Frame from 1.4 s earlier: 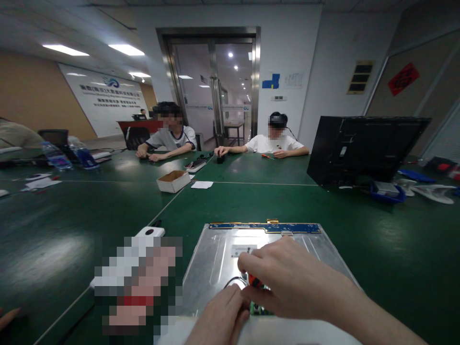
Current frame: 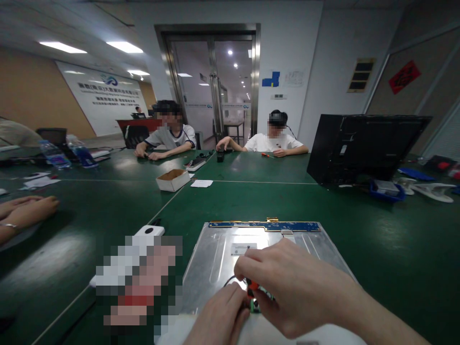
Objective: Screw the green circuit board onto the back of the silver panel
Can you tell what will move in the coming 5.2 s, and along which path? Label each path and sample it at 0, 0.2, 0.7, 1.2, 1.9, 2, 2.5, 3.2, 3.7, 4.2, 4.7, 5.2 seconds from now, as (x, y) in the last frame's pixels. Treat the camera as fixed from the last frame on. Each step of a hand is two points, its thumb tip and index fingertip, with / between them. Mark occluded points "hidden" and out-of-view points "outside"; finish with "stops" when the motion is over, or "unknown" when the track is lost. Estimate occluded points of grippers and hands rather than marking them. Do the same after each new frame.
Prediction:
orange and black screwdriver: (252, 287) (254, 284) (253, 284) (253, 283) (252, 280) (252, 280) (252, 280) (252, 279) (254, 282) (252, 279) (255, 275) (257, 274)
right hand: (260, 302)/(251, 290) (252, 293)/(250, 286) (253, 290)/(251, 283) (249, 293)/(251, 283) (250, 287)/(249, 279) (250, 286)/(249, 279) (251, 287)/(249, 280) (250, 289)/(249, 279) (248, 294)/(248, 280) (246, 289)/(250, 277) (248, 290)/(250, 274) (250, 286)/(253, 274)

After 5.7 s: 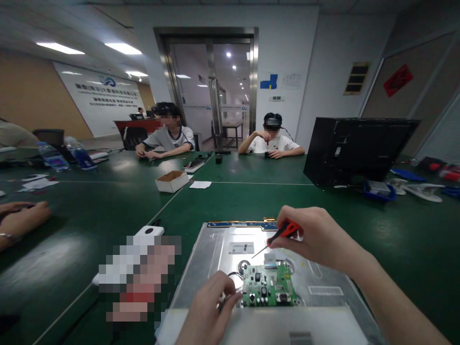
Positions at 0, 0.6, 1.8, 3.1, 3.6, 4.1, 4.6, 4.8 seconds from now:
orange and black screwdriver: (278, 236) (304, 225) (307, 225) (308, 225) (305, 218) (301, 212) (306, 229) (302, 233)
left hand: (237, 296)/(235, 302) (240, 236)/(240, 244) (281, 259)/(286, 261) (286, 268)/(288, 267) (284, 262)/(286, 265) (284, 264)/(287, 265) stops
right hand: (274, 244)/(282, 234) (305, 220)/(311, 227) (307, 221)/(308, 227) (310, 222)/(314, 228) (314, 221)/(316, 223) (311, 201)/(306, 207) (309, 211)/(306, 206) (302, 223)/(304, 210)

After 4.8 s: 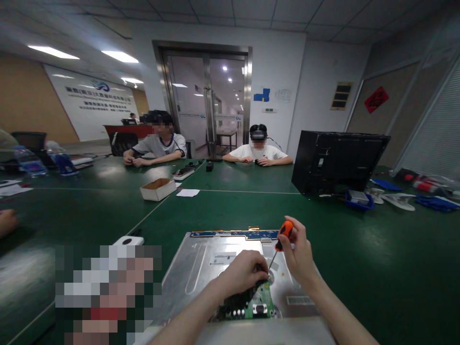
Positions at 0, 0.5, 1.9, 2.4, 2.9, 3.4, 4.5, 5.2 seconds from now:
right hand: (280, 232)/(284, 219) (277, 239)/(277, 224) (270, 246)/(273, 229) (269, 245)/(274, 230) (273, 246)/(275, 228) stops

